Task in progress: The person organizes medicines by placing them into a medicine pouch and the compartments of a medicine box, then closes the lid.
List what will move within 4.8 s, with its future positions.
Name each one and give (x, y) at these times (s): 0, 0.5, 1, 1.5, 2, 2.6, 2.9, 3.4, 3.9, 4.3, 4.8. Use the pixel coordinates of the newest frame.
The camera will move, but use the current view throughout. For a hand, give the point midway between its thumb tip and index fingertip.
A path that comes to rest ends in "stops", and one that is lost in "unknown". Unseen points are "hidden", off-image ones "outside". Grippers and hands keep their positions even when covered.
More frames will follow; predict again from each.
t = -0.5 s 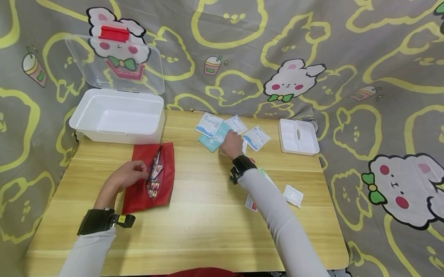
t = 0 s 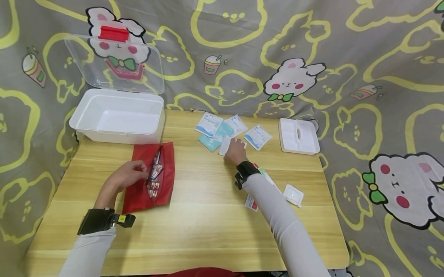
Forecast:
red zippered medicine pouch: (149, 178) (149, 178) (150, 178) (158, 179) (182, 179) (186, 177) (186, 177) (186, 178) (188, 177) stops
white gauze packet: (229, 145) (228, 146) (229, 142) (229, 140) (228, 139) (232, 137) (220, 150) (200, 165) (192, 164) (189, 170) (189, 172)
left hand: (145, 176) (146, 175) (147, 176) (155, 178) (180, 177) (184, 176) (183, 174) (183, 174) stops
right hand: (230, 151) (229, 149) (228, 147) (228, 145) (228, 145) (233, 139) (228, 142) (207, 156) (191, 157) (187, 164) (189, 163)

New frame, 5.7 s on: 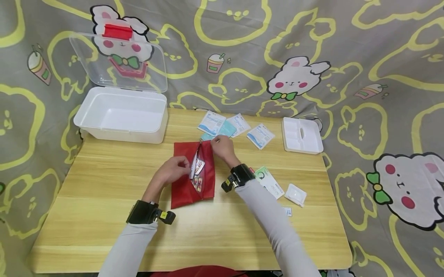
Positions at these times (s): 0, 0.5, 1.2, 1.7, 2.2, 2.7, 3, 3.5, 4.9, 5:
teal sachets: (223, 130) (219, 134) (221, 138) (222, 140) (225, 141) (223, 146) (217, 161) (207, 168) hidden hidden
right hand: (212, 143) (228, 137) (231, 141) (230, 145) (233, 145) (231, 150) (223, 162) (212, 169) (193, 175) (193, 175)

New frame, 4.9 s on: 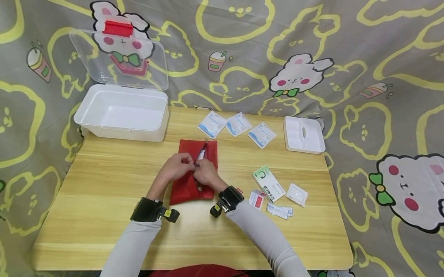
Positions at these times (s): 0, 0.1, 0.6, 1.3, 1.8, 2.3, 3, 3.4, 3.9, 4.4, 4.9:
white and blue surgical dressing packet: (262, 135) (262, 135) (262, 135) (262, 135) (262, 135) (263, 131) (260, 135) (259, 137) (258, 138) (251, 138) (238, 146)
right hand: (193, 174) (193, 174) (192, 176) (196, 173) (232, 141) (257, 134) (260, 139) (259, 142) (258, 146) (254, 143) (243, 143)

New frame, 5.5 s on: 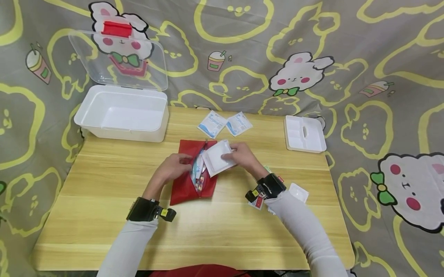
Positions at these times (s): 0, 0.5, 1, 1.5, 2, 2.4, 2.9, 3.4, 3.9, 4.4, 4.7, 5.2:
white and blue surgical dressing packet: (219, 158) (206, 162) (199, 162) (198, 163) (196, 163) (198, 163) (197, 165) (197, 165) (199, 161) stops
right hand: (222, 156) (207, 159) (198, 161) (196, 164) (193, 166) (199, 165) (197, 159) (197, 159) (207, 144) (226, 123) (222, 120) (219, 126)

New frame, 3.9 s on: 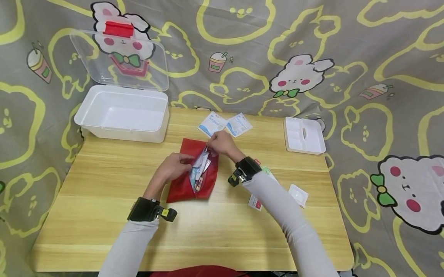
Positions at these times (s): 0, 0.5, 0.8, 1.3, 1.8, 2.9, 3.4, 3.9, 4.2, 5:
white and blue surgical dressing packet: (212, 124) (212, 124) (210, 125) (212, 127) (215, 130) (235, 133) (235, 136) (218, 156) (211, 169) (203, 174)
right hand: (208, 145) (226, 124) (223, 121) (220, 127) (225, 131) (242, 132) (243, 134) (225, 151) (218, 163) (206, 169)

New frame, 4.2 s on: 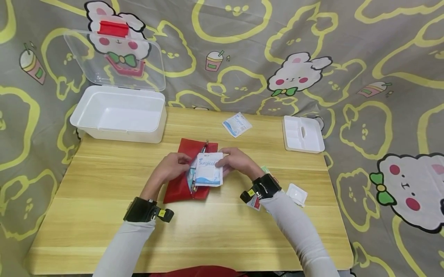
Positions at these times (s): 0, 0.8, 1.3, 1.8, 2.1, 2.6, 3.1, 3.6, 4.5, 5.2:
white and blue surgical dressing packet: (209, 169) (201, 174) (196, 174) (196, 176) (196, 174) (195, 171) stops
right hand: (215, 163) (204, 170) (195, 171) (198, 181) (195, 182) (190, 183) (191, 184) (217, 142) (235, 133) (236, 137)

